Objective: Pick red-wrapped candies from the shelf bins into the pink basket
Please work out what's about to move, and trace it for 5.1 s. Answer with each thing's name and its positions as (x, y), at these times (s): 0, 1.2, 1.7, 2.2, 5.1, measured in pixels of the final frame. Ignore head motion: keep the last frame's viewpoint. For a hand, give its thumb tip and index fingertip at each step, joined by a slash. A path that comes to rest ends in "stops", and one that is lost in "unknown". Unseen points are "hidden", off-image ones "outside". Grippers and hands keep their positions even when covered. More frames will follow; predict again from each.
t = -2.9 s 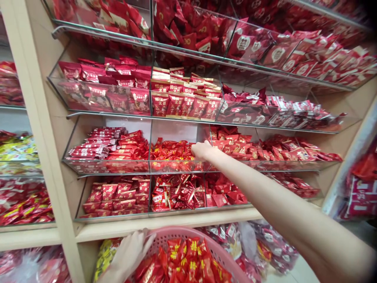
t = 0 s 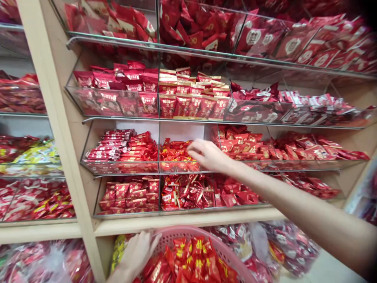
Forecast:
pink perforated plastic basket: (186, 259) hidden (192, 256) (186, 267) outside
right hand: (189, 153)/(187, 155) (185, 149)/(183, 146) (171, 149)/(176, 147) (162, 147)/(165, 144) outside

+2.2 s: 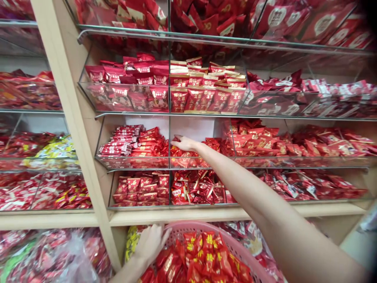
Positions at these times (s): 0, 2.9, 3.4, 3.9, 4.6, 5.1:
pink perforated plastic basket: (197, 258) outside outside (210, 282) outside (201, 278)
right hand: (172, 141)/(173, 138) outside unknown

